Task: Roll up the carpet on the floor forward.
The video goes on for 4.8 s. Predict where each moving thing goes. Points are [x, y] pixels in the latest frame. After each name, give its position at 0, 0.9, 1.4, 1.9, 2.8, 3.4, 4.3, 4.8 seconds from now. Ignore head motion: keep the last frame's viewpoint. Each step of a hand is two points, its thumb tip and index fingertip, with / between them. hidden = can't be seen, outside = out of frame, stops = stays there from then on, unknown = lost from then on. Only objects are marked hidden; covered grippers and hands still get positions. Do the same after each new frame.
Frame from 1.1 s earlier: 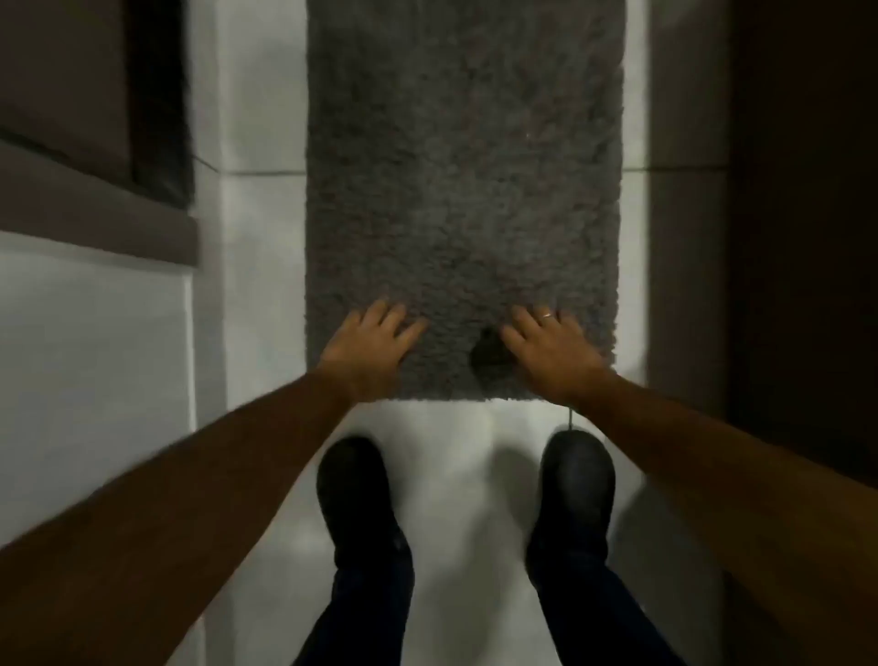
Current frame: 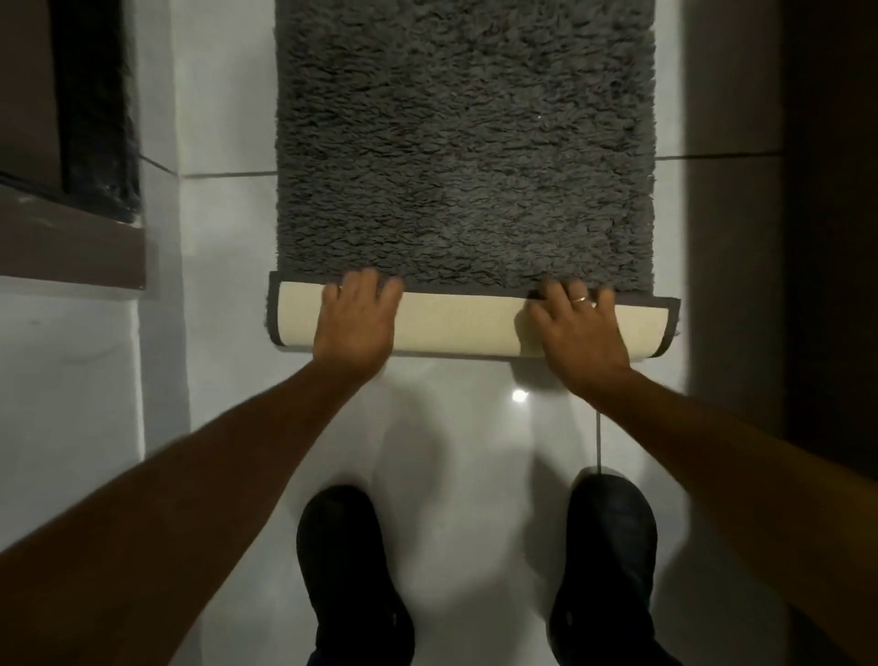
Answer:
gray shaggy carpet with cream backing: [466, 185] [466, 205] [461, 208] [444, 206] [440, 227] [443, 267] [449, 325] [449, 298]
left hand: [395, 309]/[389, 290] [394, 352]/[389, 322] [373, 389]/[377, 353] [361, 350]/[377, 317] [384, 350]/[383, 291] [388, 391]/[392, 331] [395, 385]/[397, 326] [435, 332]/[400, 277]
right hand: [552, 353]/[545, 309] [559, 355]/[560, 320] [548, 386]/[534, 343] [529, 373]/[533, 315] [525, 399]/[524, 314] [519, 389]/[518, 321] [536, 392]/[508, 330] [494, 350]/[502, 262]

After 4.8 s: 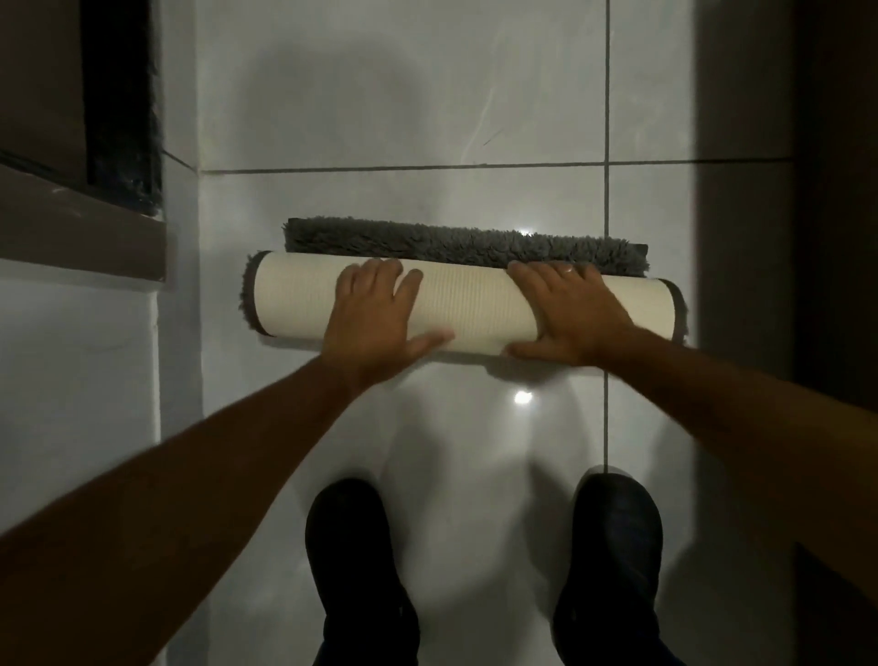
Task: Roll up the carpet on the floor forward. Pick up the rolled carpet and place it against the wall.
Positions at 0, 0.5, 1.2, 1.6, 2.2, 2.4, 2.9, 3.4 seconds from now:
gray shaggy carpet with cream backing: [464, 297] [461, 278] outside hidden hidden hidden outside outside
left hand: [449, 330]/[415, 275] [456, 298]/[394, 210] outside unknown
right hand: [505, 349]/[515, 262] [439, 271]/[464, 233] [453, 16]/outside unknown

